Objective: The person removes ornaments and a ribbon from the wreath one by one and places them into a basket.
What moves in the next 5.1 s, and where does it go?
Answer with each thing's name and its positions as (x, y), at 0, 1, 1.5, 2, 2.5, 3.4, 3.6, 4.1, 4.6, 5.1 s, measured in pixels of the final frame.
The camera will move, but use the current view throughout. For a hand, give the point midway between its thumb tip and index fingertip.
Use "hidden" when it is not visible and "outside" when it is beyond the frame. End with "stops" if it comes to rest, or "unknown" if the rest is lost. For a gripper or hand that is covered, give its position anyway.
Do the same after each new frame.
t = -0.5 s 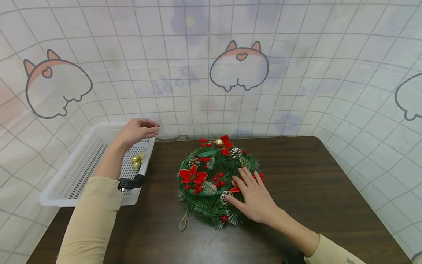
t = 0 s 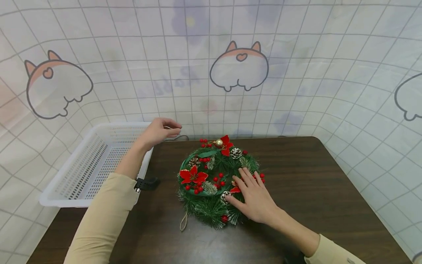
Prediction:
small gold ball ornament: (219, 143) (219, 143) (219, 143) (219, 143) (219, 142) (215, 135) (213, 134) (208, 132) (204, 133) (198, 131)
left hand: (181, 129) (212, 134) (220, 137) (222, 142) (220, 141) (216, 135) (214, 134) (209, 132) (204, 132) (199, 130)

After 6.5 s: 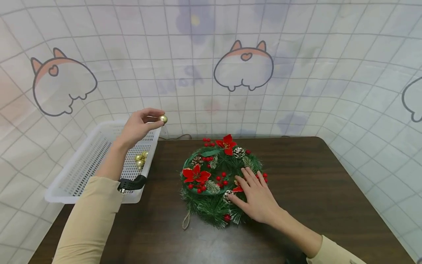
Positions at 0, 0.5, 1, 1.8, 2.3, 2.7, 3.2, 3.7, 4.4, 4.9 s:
small gold ball ornament: (163, 120) (142, 117) (138, 123) (141, 139) (143, 144) (145, 150) stops
left hand: (166, 119) (145, 117) (141, 122) (145, 138) (146, 143) (147, 147) (147, 146) (148, 141) (154, 132) (158, 133)

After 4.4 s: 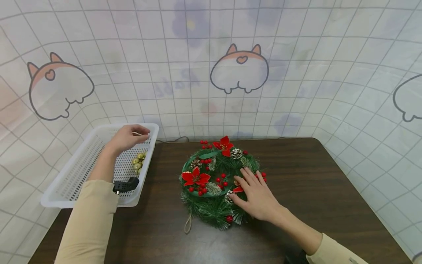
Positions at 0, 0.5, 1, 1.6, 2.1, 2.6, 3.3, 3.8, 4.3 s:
green ribbon: (186, 165) (186, 165) (186, 165) (186, 165) (186, 165) (186, 165) (184, 171) (179, 171) (178, 167)
left hand: (151, 134) (155, 135) (170, 145) (178, 161) (179, 169) (183, 176) (184, 177) (180, 173) (179, 169)

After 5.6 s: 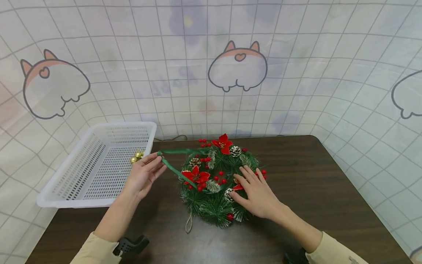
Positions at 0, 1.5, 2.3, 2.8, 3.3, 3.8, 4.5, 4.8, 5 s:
green ribbon: (162, 157) (141, 144) (109, 127) (102, 116) (94, 104) (91, 104) (121, 126) (128, 131) (132, 136)
left hand: (163, 156) (123, 128) (86, 101) (75, 86) (64, 70) (67, 70) (106, 99) (115, 106) (120, 111)

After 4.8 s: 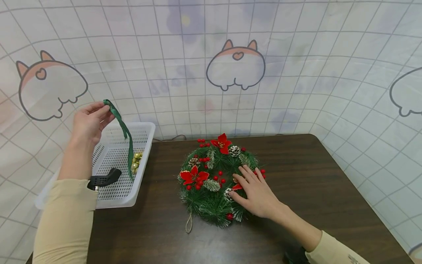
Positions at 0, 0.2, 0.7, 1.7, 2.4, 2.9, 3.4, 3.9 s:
green ribbon: (127, 131) (130, 135) (139, 145) (138, 157) (137, 160) (136, 160) (133, 172) (133, 172)
left hand: (113, 106) (118, 111) (127, 123) (137, 146) (138, 151) (136, 152) (144, 146) unknown

